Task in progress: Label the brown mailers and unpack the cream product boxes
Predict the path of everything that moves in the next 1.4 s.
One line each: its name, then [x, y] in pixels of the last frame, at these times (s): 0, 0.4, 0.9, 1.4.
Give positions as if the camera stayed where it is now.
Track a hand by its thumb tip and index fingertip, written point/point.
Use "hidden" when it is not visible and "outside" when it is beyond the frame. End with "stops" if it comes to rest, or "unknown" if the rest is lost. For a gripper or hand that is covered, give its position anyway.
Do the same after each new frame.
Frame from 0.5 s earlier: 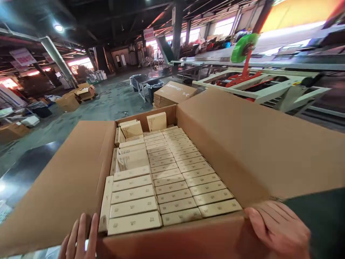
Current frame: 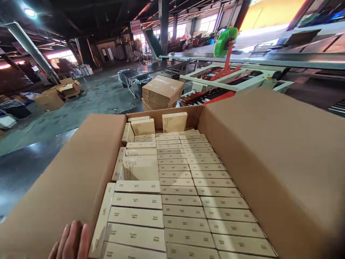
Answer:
large open cardboard carton: [184, 170] [200, 165] [194, 163] [200, 153]

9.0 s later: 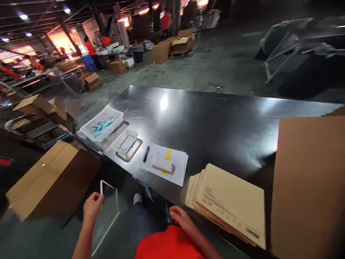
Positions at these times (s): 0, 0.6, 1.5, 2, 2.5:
paper stack with pen and white device: [165, 163] [164, 162] [157, 157] [143, 147] [140, 145]
small white plastic basket: [126, 142] [126, 142] [126, 142] [119, 138] [117, 138]
thin white backing strip: hidden [111, 168] [119, 170] [111, 166] hidden
right hand: [173, 209]/[172, 210] [182, 168]/[189, 171] [168, 166]/[171, 165] [153, 153]/[155, 150] [159, 173]/[161, 171]

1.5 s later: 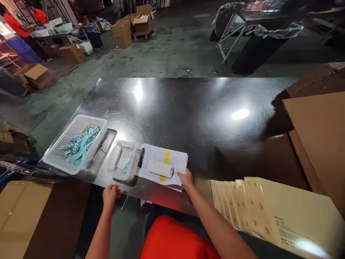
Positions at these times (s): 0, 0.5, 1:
paper stack with pen and white device: [163, 166] [143, 158] [139, 157]
small white plastic basket: [122, 159] [109, 157] [105, 157]
thin white backing strip: [124, 201] [110, 199] hidden
left hand: [117, 186]/[119, 187] [104, 170]/[106, 172] unknown
right hand: [178, 173]/[179, 169] [156, 161]/[157, 157] [174, 187]/[174, 183]

